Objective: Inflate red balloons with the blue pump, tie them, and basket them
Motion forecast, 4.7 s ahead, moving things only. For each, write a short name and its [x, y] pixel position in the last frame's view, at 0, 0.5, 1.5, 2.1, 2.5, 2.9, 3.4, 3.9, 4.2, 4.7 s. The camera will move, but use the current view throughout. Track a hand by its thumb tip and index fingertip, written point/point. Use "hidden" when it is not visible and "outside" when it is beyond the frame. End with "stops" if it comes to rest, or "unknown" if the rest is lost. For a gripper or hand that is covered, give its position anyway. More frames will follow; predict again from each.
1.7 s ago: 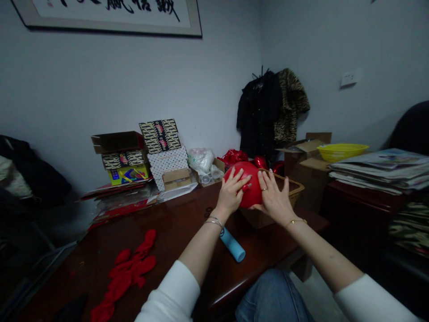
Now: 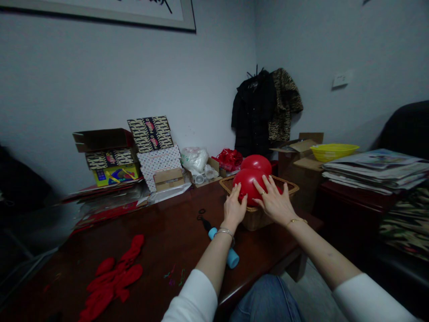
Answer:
small red balloon: hidden [121, 296] [121, 296] [121, 296] [121, 296] [121, 296] [111, 308] [127, 307] [133, 307] [142, 300]
left hand: [245, 196]/[243, 183] [245, 198]/[238, 186] [177, 235]/[167, 219] [114, 292]/[103, 279] [100, 313]/[94, 299] [94, 313]/[100, 298] [111, 296]/[122, 284] [118, 314]/[130, 303] [130, 318]/[137, 292] [146, 306]/[149, 290]
right hand: [256, 197]/[255, 181] [255, 197]/[253, 181] [196, 228]/[194, 209] [153, 285]/[154, 261] [145, 298]/[146, 272] [144, 299]/[145, 274] [145, 296]/[146, 273] [155, 292]/[156, 270] [173, 271]/[176, 254] [210, 249]/[217, 237]

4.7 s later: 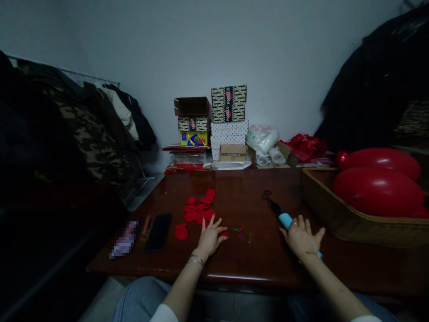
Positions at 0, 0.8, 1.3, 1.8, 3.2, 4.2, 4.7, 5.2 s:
blue hand pump: [295, 232] [272, 237] [266, 239] [262, 242] [244, 238] [237, 239] [248, 246] [239, 235]
small red balloon: [219, 233] [213, 226] [216, 230] [214, 231] [204, 212] [194, 205] [190, 204] [201, 196]
left hand: [226, 238]/[227, 229] [221, 230]/[220, 228] [226, 234]/[224, 230] [229, 238]/[230, 233] [211, 206]/[218, 208] [201, 198]/[205, 206] [198, 194]/[204, 200] [211, 200]/[215, 206]
right hand: [284, 227]/[294, 220] [274, 242]/[268, 230] [271, 245]/[262, 231] [268, 250]/[258, 236] [245, 243]/[244, 228] [243, 250]/[243, 232] [250, 256]/[254, 239] [241, 244]/[245, 230]

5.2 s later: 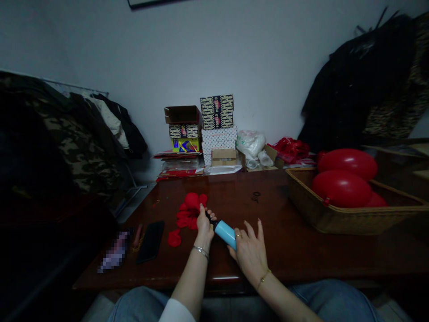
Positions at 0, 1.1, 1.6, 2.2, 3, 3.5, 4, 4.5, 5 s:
blue hand pump: [229, 236] [239, 243] [234, 240] [241, 244] [234, 241] [246, 249] [231, 232] [240, 244] [237, 238]
small red balloon: [192, 201] [188, 206] [189, 209] [187, 210] [187, 209] [186, 210] [195, 198] [185, 202] [192, 200]
left hand: [202, 204]/[206, 210] [199, 203]/[204, 209] [200, 206]/[204, 211] [194, 204]/[201, 206] [192, 202]/[200, 207] [195, 200]/[199, 204] [205, 203]/[209, 209] [195, 203]/[200, 207] [204, 203]/[206, 207]
right hand: [230, 244]/[234, 230] [238, 251]/[244, 236] [235, 246]/[239, 231] [239, 250]/[246, 238] [233, 250]/[239, 236] [245, 259]/[251, 245] [231, 240]/[237, 229] [239, 253]/[245, 238] [238, 245]/[243, 232]

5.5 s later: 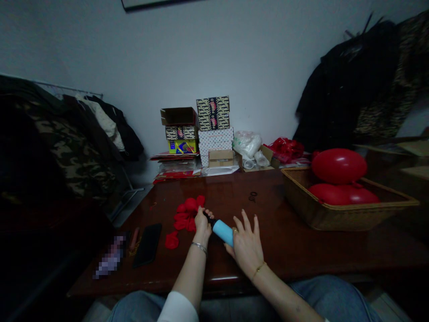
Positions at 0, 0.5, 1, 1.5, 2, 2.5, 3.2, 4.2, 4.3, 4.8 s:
blue hand pump: [227, 233] [244, 249] [229, 232] [238, 246] [238, 244] [230, 237] [243, 246] [251, 254] [251, 253] [238, 237]
right hand: [226, 243]/[232, 230] [244, 257]/[249, 243] [230, 241]/[234, 230] [238, 255]/[243, 241] [237, 252]/[243, 241] [229, 246]/[237, 236] [243, 254]/[248, 244] [254, 263]/[256, 250] [252, 261]/[256, 250] [237, 245]/[243, 237]

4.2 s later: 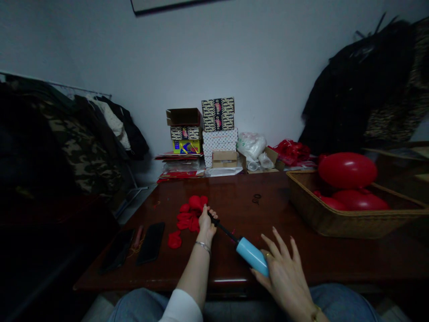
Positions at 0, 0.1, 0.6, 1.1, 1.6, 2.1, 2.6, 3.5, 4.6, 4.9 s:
blue hand pump: [254, 257] [254, 256] [241, 239] [251, 249] [240, 234] [246, 246] [246, 245] [250, 251] [240, 242] [251, 252]
left hand: [206, 204]/[208, 209] [207, 205]/[209, 209] [207, 203]/[213, 208] [204, 203]/[209, 207] [214, 205]/[218, 208] [203, 204]/[205, 207] [205, 205]/[207, 208] [205, 205]/[207, 209] [209, 209]/[211, 213] [207, 209]/[210, 213]
right hand: [257, 266]/[260, 253] [256, 264]/[260, 253] [241, 247]/[247, 239] [251, 258]/[255, 248] [239, 241]/[247, 234] [247, 255]/[253, 243] [245, 253]/[252, 243] [250, 259]/[256, 246] [239, 252]/[246, 240] [252, 260]/[257, 249]

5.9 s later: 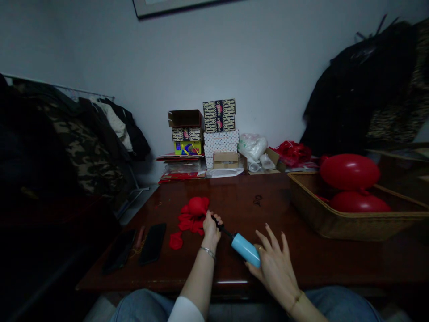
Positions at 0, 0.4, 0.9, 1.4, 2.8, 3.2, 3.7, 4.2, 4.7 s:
blue hand pump: [248, 251] [255, 254] [236, 239] [254, 256] [258, 258] [243, 244] [240, 244] [250, 253] [237, 239]
right hand: [249, 258]/[254, 247] [255, 261]/[260, 252] [235, 246]/[242, 238] [255, 264]/[259, 251] [259, 267]/[263, 257] [242, 251]/[249, 243] [239, 253]/[246, 242] [250, 260]/[254, 251] [236, 245]/[243, 239]

